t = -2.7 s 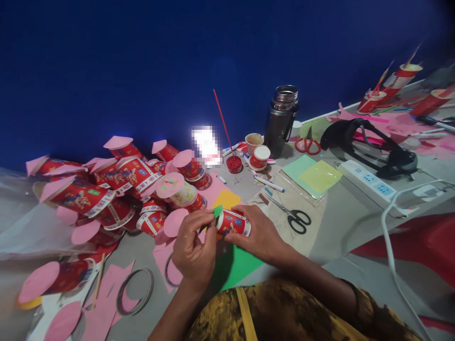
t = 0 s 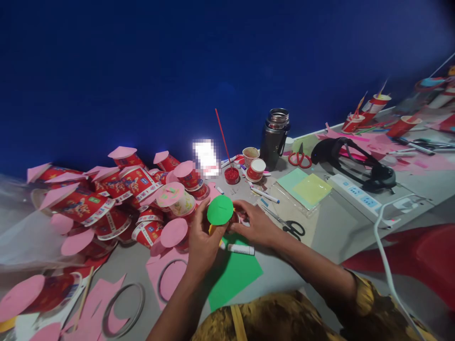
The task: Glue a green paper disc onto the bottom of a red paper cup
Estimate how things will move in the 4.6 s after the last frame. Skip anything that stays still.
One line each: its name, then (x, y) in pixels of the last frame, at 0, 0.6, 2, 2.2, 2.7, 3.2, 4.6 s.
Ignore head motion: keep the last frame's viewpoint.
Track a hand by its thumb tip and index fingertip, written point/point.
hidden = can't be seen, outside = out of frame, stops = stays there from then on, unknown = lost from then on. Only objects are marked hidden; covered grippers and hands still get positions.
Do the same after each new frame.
red paper cup: (227, 221) (228, 224) (230, 221) (230, 221) (231, 222) (233, 228) (238, 230)
green paper disc: (220, 210) (224, 215) (230, 273) stops
white glue stick: (241, 249) (247, 240) (227, 207) (230, 203) (244, 205) (233, 219) (239, 205)
left hand: (225, 220)/(210, 199) (216, 219)/(220, 208) (231, 232)/(234, 210) (231, 234)/(234, 211) (234, 232)/(234, 211) (236, 237)/(239, 216) (236, 243)/(243, 217)
right hand: (231, 230)/(228, 210) (249, 243)/(250, 239) (226, 211)/(229, 210) (228, 207)/(230, 205) (243, 206)/(245, 208) (232, 222)/(231, 220) (239, 206)/(241, 207)

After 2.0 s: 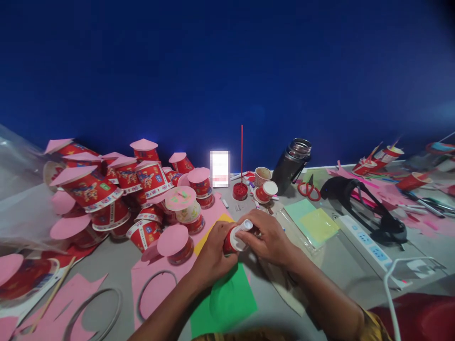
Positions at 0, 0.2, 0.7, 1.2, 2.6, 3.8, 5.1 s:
red paper cup: (234, 241) (235, 241) (236, 242) (237, 249) (242, 253) (240, 251) (228, 241)
white glue stick: (243, 228) (249, 225) (261, 230) (252, 244) (257, 229) (262, 256) (271, 250)
left hand: (232, 253)/(241, 229) (233, 255)/(241, 230) (237, 254)/(241, 231) (238, 260)/(246, 237) (237, 268)/(251, 240) (239, 263)/(247, 238) (233, 255)/(223, 224)
right hand: (238, 230)/(239, 229) (242, 227)/(243, 224) (256, 229)/(257, 231) (245, 245)/(243, 242) (252, 229)/(253, 229) (254, 256)/(254, 253) (274, 254)/(270, 244)

